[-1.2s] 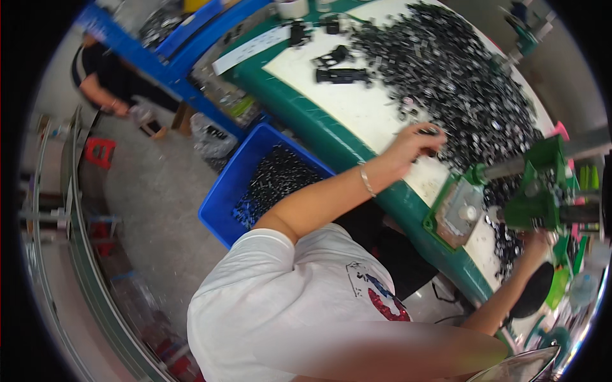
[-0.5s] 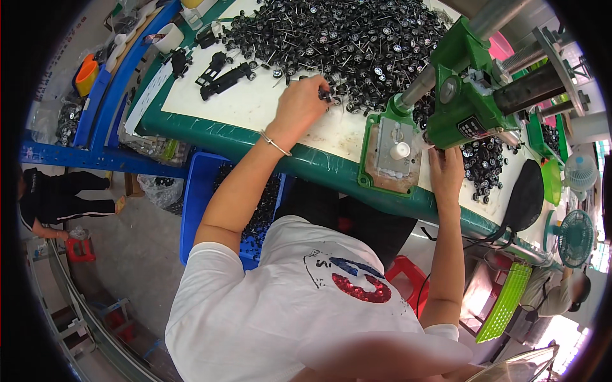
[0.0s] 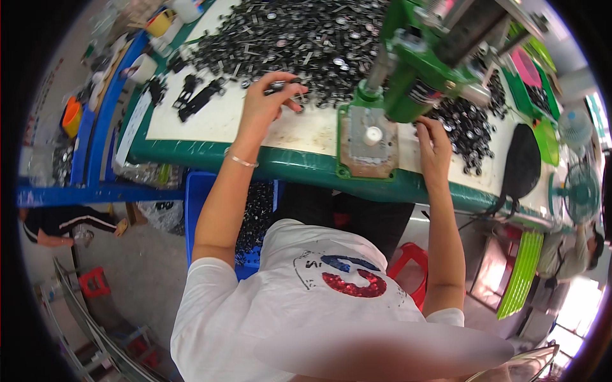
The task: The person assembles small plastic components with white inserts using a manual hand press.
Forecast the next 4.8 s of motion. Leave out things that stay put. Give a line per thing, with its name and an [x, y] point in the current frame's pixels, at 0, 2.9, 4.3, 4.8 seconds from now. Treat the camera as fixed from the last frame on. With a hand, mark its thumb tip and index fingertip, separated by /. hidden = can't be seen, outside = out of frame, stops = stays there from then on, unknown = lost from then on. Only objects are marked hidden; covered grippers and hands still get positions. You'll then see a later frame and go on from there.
metal press lever with red knob: [507, 46] [516, 97] [492, 11] [492, 11]
bunch of black wheeled axles: [282, 90] [351, 119] hidden hidden
left hand: [297, 88]/[295, 82] [373, 130]/[375, 112] [212, 159]/[209, 150] [289, 107]/[285, 106]

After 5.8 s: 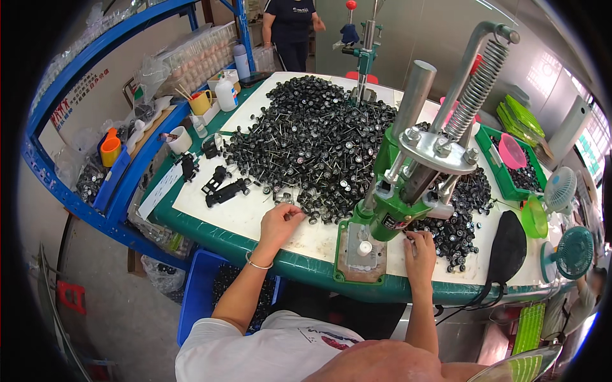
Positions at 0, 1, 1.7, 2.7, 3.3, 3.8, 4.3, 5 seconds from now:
metal press lever with red knob: [463, 129] [463, 129] [463, 129] [463, 129] [463, 129] [455, 175] [459, 189] [502, 220]
bunch of black wheeled axles: hidden hidden hidden [348, 233] [366, 239] [367, 240] stops
left hand: [301, 216]/[298, 215] [295, 205]/[292, 202] [313, 221]/[311, 218] [344, 240]/[343, 235] [373, 244]/[371, 239] [372, 241]/[369, 239] [367, 243]/[365, 240] [369, 243]/[371, 231]
right hand: [408, 243]/[410, 235] [407, 238]/[411, 233] [407, 237]/[410, 234] [371, 242]/[370, 236] [461, 196]/[453, 188] [470, 68]/[464, 81] [522, 127]/[510, 134] [534, 206]/[520, 208]

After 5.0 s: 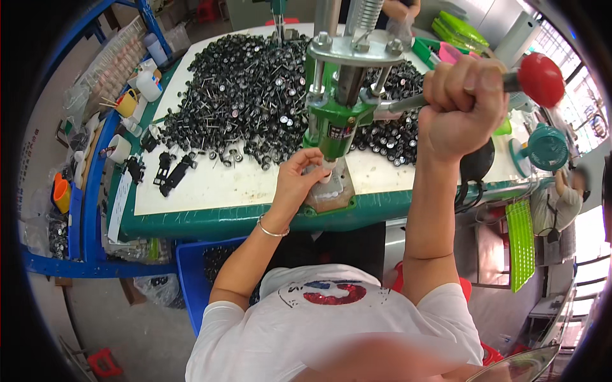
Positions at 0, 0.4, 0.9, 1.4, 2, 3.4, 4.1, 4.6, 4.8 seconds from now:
metal press lever with red knob: [457, 93] [466, 99] [395, 31] [396, 59] [396, 59] [396, 59] [403, 71] [410, 83] [414, 90]
bunch of black wheeled axles: [324, 169] [319, 168] [316, 166] [237, 188] [256, 165] [304, 166] stops
left hand: [328, 168]/[325, 155] [324, 171]/[323, 156] [312, 157]/[312, 150] [249, 181]/[244, 183] [267, 162]/[259, 160] [328, 167]/[328, 162] [327, 166]/[324, 165] stops
right hand: [490, 73]/[474, 79] [486, 78]/[464, 89] outside [399, 99]/[393, 96] [355, 154]/[358, 148] [387, 117]/[381, 108] unknown

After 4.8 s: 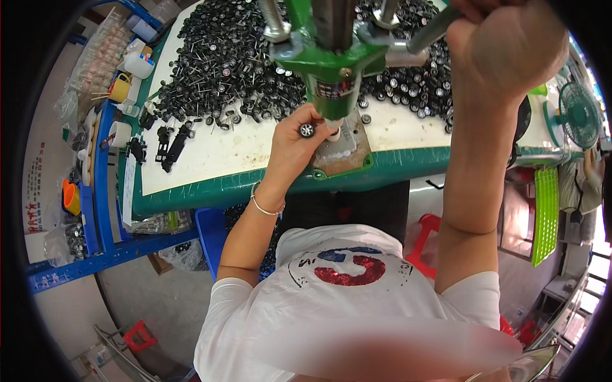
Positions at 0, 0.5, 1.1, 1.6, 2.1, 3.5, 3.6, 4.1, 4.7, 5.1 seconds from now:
metal press lever with red knob: [440, 25] [418, 26] [495, 55] outside [407, 6] [407, 6] outside [415, 19] [484, 34] outside
bunch of black wheeled axles: [306, 130] [305, 128] [311, 128] [279, 120] [278, 115] [315, 120] [313, 120] [310, 123] [316, 127] [288, 118]
small black toy wheel: hidden hidden hidden hidden [364, 116] [332, 133] [332, 133] hidden hidden hidden
left hand: [335, 127]/[331, 126] [335, 123]/[334, 117] [336, 128]/[334, 115] [284, 110]/[289, 102] [288, 116]/[281, 109] [338, 125]/[334, 118] [335, 125]/[331, 118] [336, 127]/[333, 118] [338, 131]/[333, 114] [309, 114]/[304, 105]

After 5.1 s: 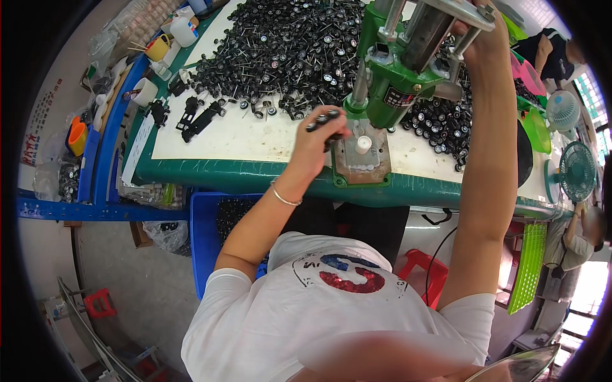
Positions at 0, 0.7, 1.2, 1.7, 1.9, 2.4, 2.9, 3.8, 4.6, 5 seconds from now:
metal press lever with red knob: [464, 40] [460, 55] [460, 55] [460, 55] [455, 43] [462, 73] [506, 101] [462, 47] stops
bunch of black wheeled axles: [325, 122] [300, 118] [318, 121] [349, 132] [344, 131] [345, 131] [346, 134] [306, 121] [279, 117] [290, 123]
small black toy wheel: hidden [391, 127] [364, 142] [362, 147] [362, 147] hidden hidden hidden hidden hidden
small black toy wheel: hidden hidden hidden hidden hidden hidden hidden hidden [399, 129] [362, 142]
left hand: [346, 124]/[343, 115] [323, 120]/[321, 115] [336, 127]/[337, 120] [369, 143]/[368, 136] [367, 140]/[365, 133] [368, 140]/[368, 133] [365, 146]/[364, 137] [304, 121]/[310, 110] [294, 119]/[291, 111] [304, 129]/[301, 123]
right hand: outside [393, 130]/[392, 120] [368, 136]/[364, 132] [443, 87]/[428, 83] outside/[454, 1] outside/[509, 9] [563, 98]/[531, 102] [427, 95]/[422, 94] [398, 137]/[399, 124] [366, 151]/[363, 138]

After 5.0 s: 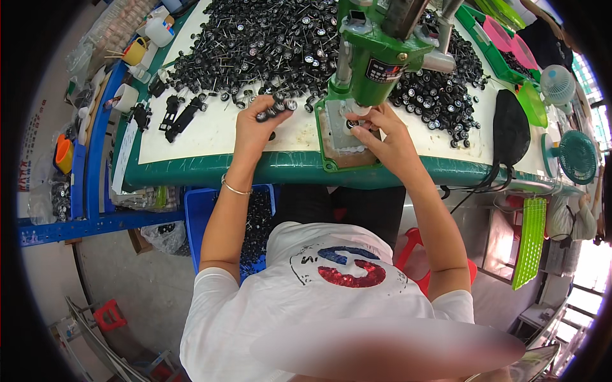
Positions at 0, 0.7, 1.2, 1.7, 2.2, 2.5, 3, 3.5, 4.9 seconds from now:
metal press lever with red knob: [448, 19] [448, 19] [447, 30] [468, 46] [503, 75] [514, 68] [440, 10] [466, 17] [466, 17]
bunch of black wheeled axles: [274, 110] [335, 112] [334, 108] [333, 112] [336, 116] [339, 115] [294, 117] hidden hidden
left hand: [290, 114]/[286, 108] [356, 124]/[356, 110] [359, 118]/[358, 104] [356, 125]/[355, 110] [356, 128]/[356, 116] [358, 125]/[358, 113] [311, 121]/[307, 115] [233, 201]/[233, 189] [282, 92]/[279, 87]
right hand: [357, 132]/[352, 118] [425, 75]/[418, 62] unknown

